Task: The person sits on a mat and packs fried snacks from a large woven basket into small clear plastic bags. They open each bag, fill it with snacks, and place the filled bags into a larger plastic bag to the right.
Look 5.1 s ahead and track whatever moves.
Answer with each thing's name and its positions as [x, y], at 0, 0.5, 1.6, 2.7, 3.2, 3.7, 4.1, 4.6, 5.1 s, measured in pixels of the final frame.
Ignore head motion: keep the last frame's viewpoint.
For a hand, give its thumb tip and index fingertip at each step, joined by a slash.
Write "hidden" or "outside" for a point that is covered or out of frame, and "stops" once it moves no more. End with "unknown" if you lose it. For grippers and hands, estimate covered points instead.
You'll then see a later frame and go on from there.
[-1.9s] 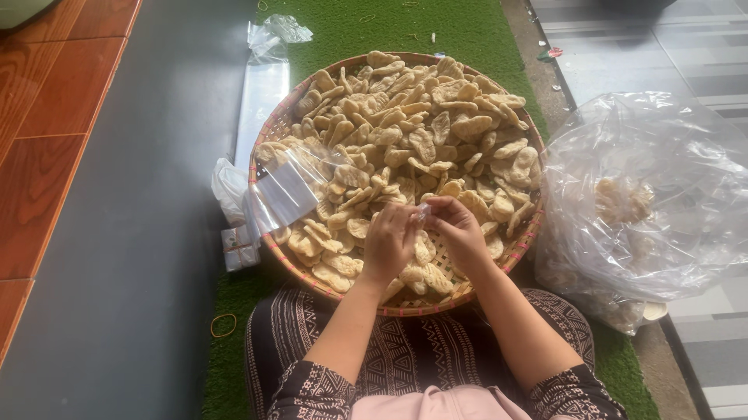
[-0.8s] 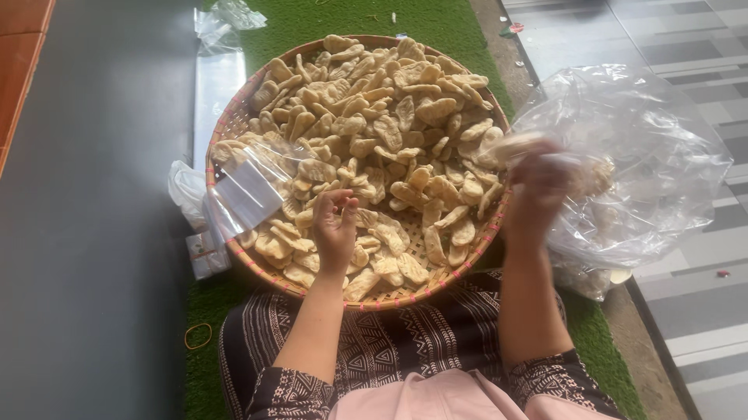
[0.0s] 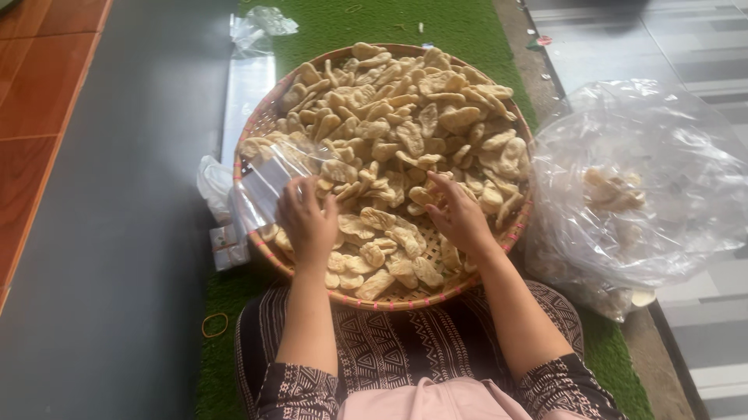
small clear plastic bag: [292, 166] [289, 168] [399, 192] [397, 194] [395, 194] [412, 205] [408, 219] [410, 214] [389, 213]
left hand: [330, 196]/[314, 180] [309, 202]/[296, 186] [401, 225]/[403, 222] [418, 241]/[410, 221] [409, 223]/[398, 226] [393, 214]/[397, 221] [404, 232]/[397, 210] [401, 234]/[403, 209] [375, 211]/[387, 200]
right hand: [428, 208]/[431, 173] [424, 213]/[423, 178] [418, 213]/[413, 205] [420, 212]/[412, 199] [410, 218]/[407, 218] [416, 221]/[420, 220] [420, 214]/[422, 206] [436, 207]/[434, 192] [460, 194]/[467, 187]

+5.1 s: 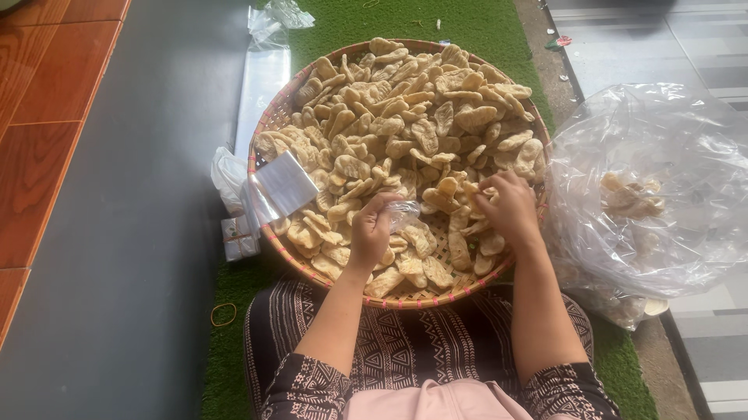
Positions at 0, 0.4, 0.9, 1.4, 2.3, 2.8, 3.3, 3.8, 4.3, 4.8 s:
small clear plastic bag: [403, 212] [402, 202] [400, 191] [408, 210] [439, 235] [449, 248] [437, 234] [465, 225] [383, 208] [390, 211]
oval fried cracker: [477, 196] [449, 199] [407, 213] [411, 235] [427, 261] [436, 274] [433, 267] [452, 228] [375, 197] [402, 223]
left hand: [387, 209]/[401, 199] [389, 205]/[398, 198] [382, 204]/[394, 197] [401, 210]/[408, 207] [431, 248]/[424, 249] [433, 275]/[421, 271] [437, 254]/[437, 249] [446, 252]/[435, 236] [384, 206]/[401, 212] [383, 208]/[380, 195]
right hand: [473, 196]/[481, 189] [459, 206]/[462, 200] [415, 222]/[428, 219] [398, 248]/[407, 220] [462, 207]/[460, 204] [479, 208]/[470, 204] [418, 232]/[411, 235] [488, 201]/[493, 201] [404, 243]/[396, 248] [402, 258]/[391, 253]

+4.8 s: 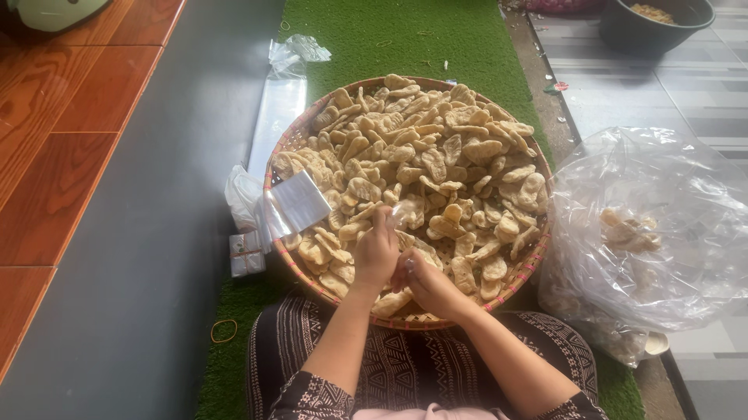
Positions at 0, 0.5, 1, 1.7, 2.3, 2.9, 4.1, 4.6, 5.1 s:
small clear plastic bag: [397, 228] [425, 245] [434, 256] [427, 246] [427, 246] [429, 241] hidden hidden hidden
oval fried cracker: [409, 239] [433, 265] [432, 267] [431, 269] [429, 267] [431, 261] hidden hidden hidden
left hand: [391, 224]/[388, 212] [424, 245]/[427, 227] [437, 257]/[437, 238] [422, 245]/[430, 228] [422, 239]/[417, 241] [424, 239]/[421, 232] [401, 224]/[399, 225] [369, 220]/[344, 194] [334, 219]/[316, 204]
right hand: [408, 272]/[398, 268] [430, 245]/[431, 243] [436, 235]/[438, 235] [427, 246]/[422, 233] [428, 242]/[430, 235] [430, 240]/[428, 218] [636, 210]/[673, 190] [420, 247]/[416, 225] [414, 257]/[406, 239]

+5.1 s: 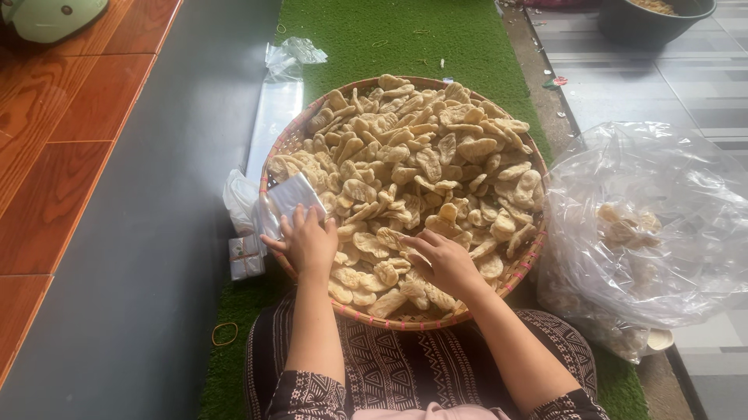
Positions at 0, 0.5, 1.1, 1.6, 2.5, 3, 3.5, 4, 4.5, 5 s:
small clear plastic bag: hidden hidden [297, 199] [400, 216] [453, 204] [438, 205] [412, 219] [396, 222] [398, 227] [415, 228]
small clear plastic bag: hidden hidden [295, 199] [391, 222] [325, 220] [310, 201] hidden hidden hidden hidden
left hand: [332, 222]/[313, 207] [329, 221]/[308, 207] [305, 210]/[294, 194] [369, 216]/[371, 227] [296, 203]/[295, 197] [338, 204]/[328, 190] [416, 235]/[425, 238] [421, 235]/[412, 243] [424, 237]/[421, 242] [419, 235]/[420, 237]
right hand: [411, 258]/[403, 240] [412, 258]/[402, 242] [412, 258]/[402, 246] [411, 259]/[419, 212] [466, 211]/[449, 212] [463, 214]/[445, 211] [436, 231]/[428, 217] [431, 232]/[429, 223] [427, 236]/[427, 239] [423, 240]/[424, 239]

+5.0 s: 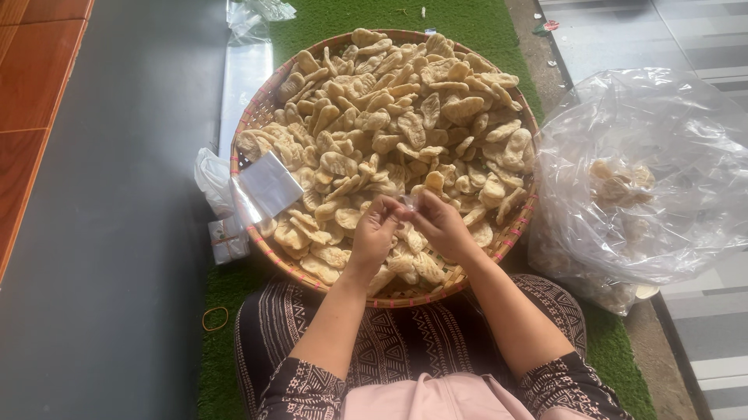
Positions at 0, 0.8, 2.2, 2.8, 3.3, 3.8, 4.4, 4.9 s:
small clear plastic bag: [397, 203] [406, 201] [390, 207] [385, 203] [387, 201] [403, 210] [422, 216] [442, 231]
oval fried cracker: hidden hidden [455, 188] [463, 183] [400, 215] [408, 224] [416, 235] [441, 256]
left hand: [401, 211]/[402, 212] [410, 219]/[401, 208] [379, 208]/[386, 189] [383, 203]/[387, 190] [377, 201]/[387, 193] [397, 208]/[406, 204] [412, 221]/[410, 204] [432, 246]/[425, 246]
right hand: [406, 215]/[408, 214] [429, 211]/[432, 194] [436, 214]/[443, 183] [482, 174]/[476, 168] [414, 216]/[415, 211] [396, 229]/[399, 217] [425, 213]/[423, 206] [456, 196]/[451, 196]

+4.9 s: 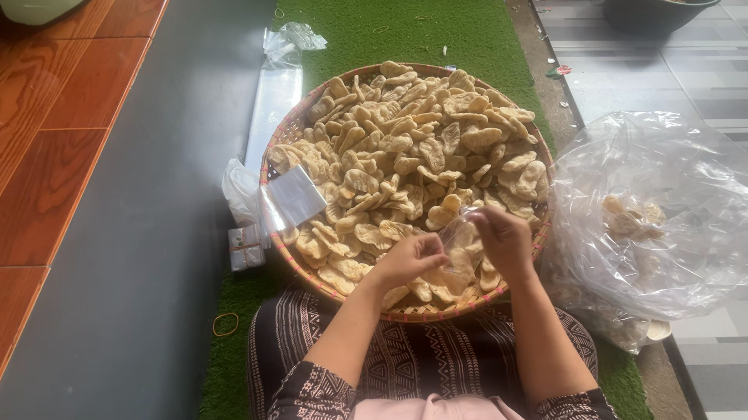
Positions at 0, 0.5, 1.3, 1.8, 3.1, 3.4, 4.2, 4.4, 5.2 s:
small clear plastic bag: [458, 247] [449, 225] [466, 232] [378, 209] [428, 244] [427, 245] [424, 239] stops
oval fried cracker: [456, 272] [441, 263] [443, 232] [362, 204] [426, 262] hidden hidden hidden [430, 257]
left hand: [448, 261]/[441, 261] [435, 237]/[439, 240] [450, 251]/[466, 259] [386, 213]/[402, 217] [430, 249]/[430, 235] [434, 248]/[430, 225] [424, 243]/[426, 221] [429, 238]/[424, 234] [421, 234]/[421, 236]
right hand: [474, 215]/[469, 215] [471, 217]/[463, 202] [465, 228]/[468, 216] [406, 266]/[396, 261] [434, 233]/[436, 222] [432, 233]/[426, 231] [428, 241]/[422, 229] [434, 236]/[425, 226] [432, 238]/[435, 221]

